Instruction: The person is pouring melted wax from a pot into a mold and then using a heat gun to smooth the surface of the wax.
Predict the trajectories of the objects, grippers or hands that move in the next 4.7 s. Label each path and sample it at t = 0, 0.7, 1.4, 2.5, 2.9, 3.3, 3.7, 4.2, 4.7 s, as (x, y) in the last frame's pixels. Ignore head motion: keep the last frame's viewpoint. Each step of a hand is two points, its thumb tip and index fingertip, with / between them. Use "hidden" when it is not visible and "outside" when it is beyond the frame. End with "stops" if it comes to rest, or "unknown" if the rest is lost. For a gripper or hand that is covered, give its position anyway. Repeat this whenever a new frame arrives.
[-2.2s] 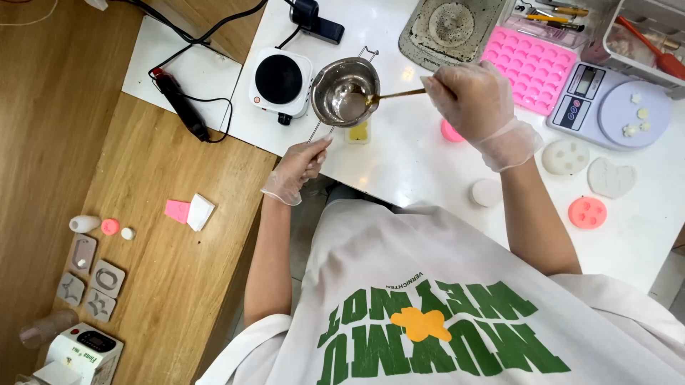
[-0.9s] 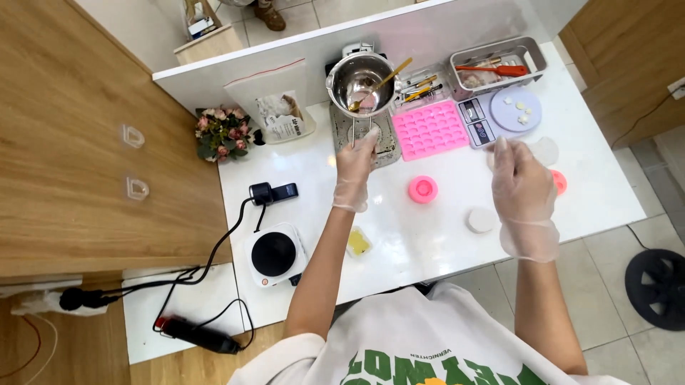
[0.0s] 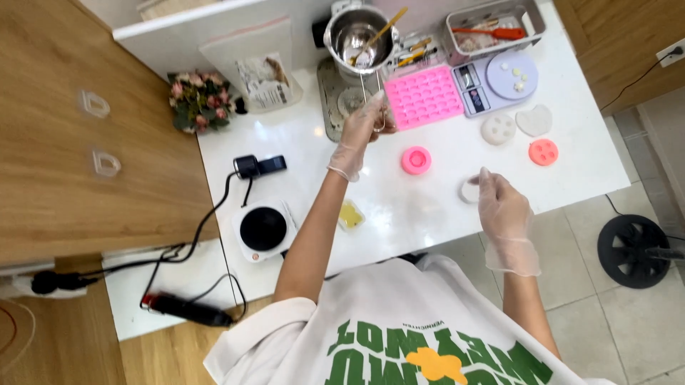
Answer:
steel melting pot with wire handle: (360, 38) (356, 45) (353, 52) stops
long gold spoon: (379, 35) (369, 41) (360, 46) (360, 46) (360, 46) (360, 46) (360, 46) (360, 46) hidden
black handheld blower fan: (258, 166) (258, 166) (258, 166) (257, 167) (267, 202) (309, 199) (341, 205) (360, 217) (370, 224)
left hand: (381, 93)/(386, 107) (305, 225)/(317, 227) (307, 261)/(318, 255) (273, 303)/(280, 291) (253, 213)/(284, 207) (310, 179)/(310, 156) (355, 187)/(335, 152) (379, 209)/(352, 162) (344, 185)/(361, 174)
right hand: (488, 170)/(475, 182) (427, 211)/(430, 209) (432, 190)/(430, 185) (275, 173)/(268, 157) (298, 196)/(296, 204) (356, 198)/(348, 217) (361, 212)/(359, 223) (378, 226)/(374, 233) (386, 230)/(382, 233)

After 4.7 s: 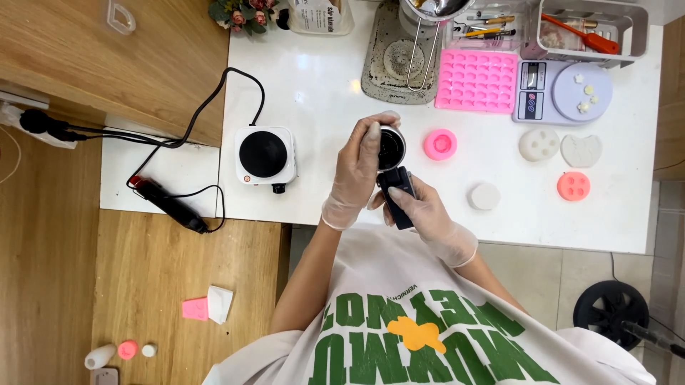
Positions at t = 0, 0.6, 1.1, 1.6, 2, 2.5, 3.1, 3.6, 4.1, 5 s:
black handheld blower fan: (393, 174) (375, 207) (330, 227) (351, 203) (330, 199) (334, 198) (339, 193) (319, 189) (334, 191) (334, 192)
small rectangular mold with yellow wax: (339, 169) (339, 169) (339, 169) (339, 169) (339, 169) (339, 169) (316, 176) (309, 173) (309, 173) (327, 180)
left hand: (376, 126)/(396, 120) (374, 153)/(379, 153) (317, 181)/(308, 150) (290, 183)/(285, 167) (291, 189)/(289, 172) (308, 197)/(299, 170) (320, 190)/(310, 164) (335, 190)/(329, 167) (320, 202)/(284, 162) (336, 202)/(313, 164)
right hand: (394, 190)/(389, 191) (397, 203)/(376, 222) (362, 238)/(350, 223) (376, 224)/(396, 196) (364, 223)/(378, 193) (370, 222)/(378, 188) (367, 222)/(375, 189) (365, 220)/(372, 185) (366, 215)/(373, 186) (371, 214)/(378, 195)

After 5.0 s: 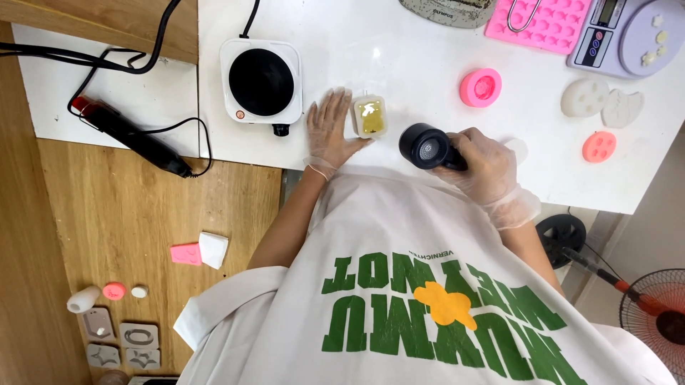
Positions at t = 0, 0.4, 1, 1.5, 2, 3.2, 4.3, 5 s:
black handheld blower fan: (432, 149) (436, 149) (435, 143) (427, 148) (423, 156) (397, 135) (444, 115) (451, 127)
small rectangular mold with yellow wax: (370, 117) (373, 116) (382, 111) (398, 108) stops
left hand: (372, 143)/(351, 93) (370, 140)/(361, 93) (370, 129)/(375, 80) (389, 140)/(364, 95) (387, 138)/(367, 96) (377, 133)/(365, 95) (385, 136)/(369, 95) (385, 135)/(367, 94)
right hand: (434, 167)/(450, 146) (436, 166)/(452, 145) (436, 156)/(452, 141) (428, 169)/(446, 145) (423, 176)/(438, 151) (397, 152)/(412, 125) (434, 132)/(457, 112) (443, 145)/(464, 123)

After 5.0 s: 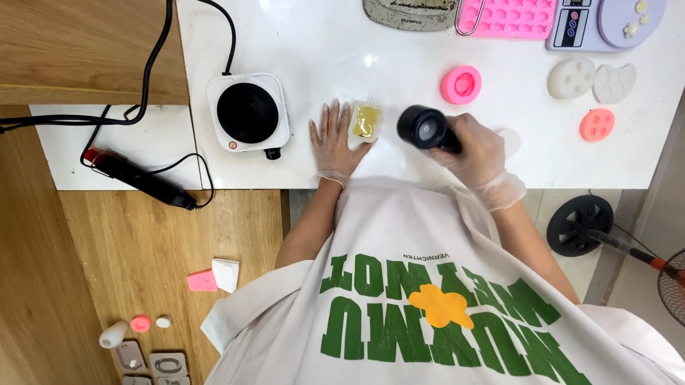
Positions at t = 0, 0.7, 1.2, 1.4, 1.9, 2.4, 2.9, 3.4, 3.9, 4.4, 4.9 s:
black handheld blower fan: (429, 130) (395, 151) (406, 145) (391, 160) (422, 118) (420, 122) (380, 169) (449, 104) (409, 128) (439, 84) (412, 86)
left hand: (373, 143)/(349, 106) (374, 140)/(350, 105) (375, 142)/(351, 105) (372, 141)/(350, 104) (375, 148)/(349, 105) (347, 156)/(319, 132) unknown
right hand: (424, 149)/(442, 125) (395, 165)/(409, 143) (407, 166)/(418, 138) (393, 178)/(404, 154) (416, 140)/(434, 111) (415, 146)/(432, 119) (380, 188)/(392, 163) (430, 126)/(455, 100) (414, 144)/(424, 118) (436, 112)/(451, 85) (411, 106)/(425, 81)

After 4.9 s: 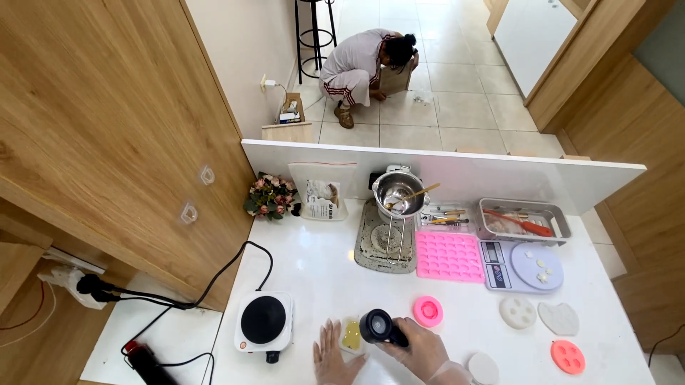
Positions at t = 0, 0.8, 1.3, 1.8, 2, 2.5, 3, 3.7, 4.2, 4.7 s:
black handheld blower fan: (382, 328) (384, 343) (380, 338) (377, 355) (381, 344) (388, 339) (386, 356) (387, 347) (410, 349) (415, 349)
left hand: (365, 356)/(335, 322) (367, 353)/(337, 323) (366, 362)/(339, 330) (369, 369)/(347, 332) (368, 368)/(346, 335) (369, 366)/(345, 333) (374, 367)/(348, 329) (378, 366)/(351, 332) (377, 364)/(352, 334) (380, 363)/(359, 331)
right hand: (383, 344)/(392, 325) (387, 368)/(393, 337) (380, 364)/(385, 335) (376, 378)/(387, 353) (376, 371)/(390, 349) (381, 365)/(394, 344) (390, 378)/(393, 349) (386, 372)/(395, 344) (405, 370)/(418, 346) (411, 368)/(423, 349)

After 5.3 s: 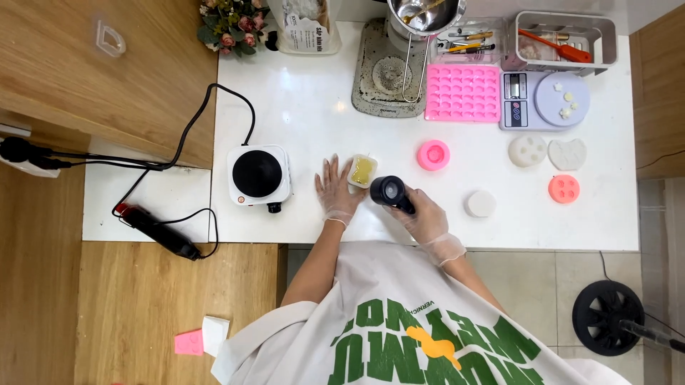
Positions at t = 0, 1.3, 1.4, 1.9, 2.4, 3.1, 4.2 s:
black handheld blower fan: (393, 194) (380, 185) (388, 170) (402, 158) (387, 162) (391, 161) (384, 164)
right hand: (388, 211)/(401, 189) (376, 204)/(388, 177) (381, 189)/(395, 163) (394, 181)/(407, 164) (385, 183)/(395, 160) (385, 182)/(395, 160) (382, 191)/(392, 160)

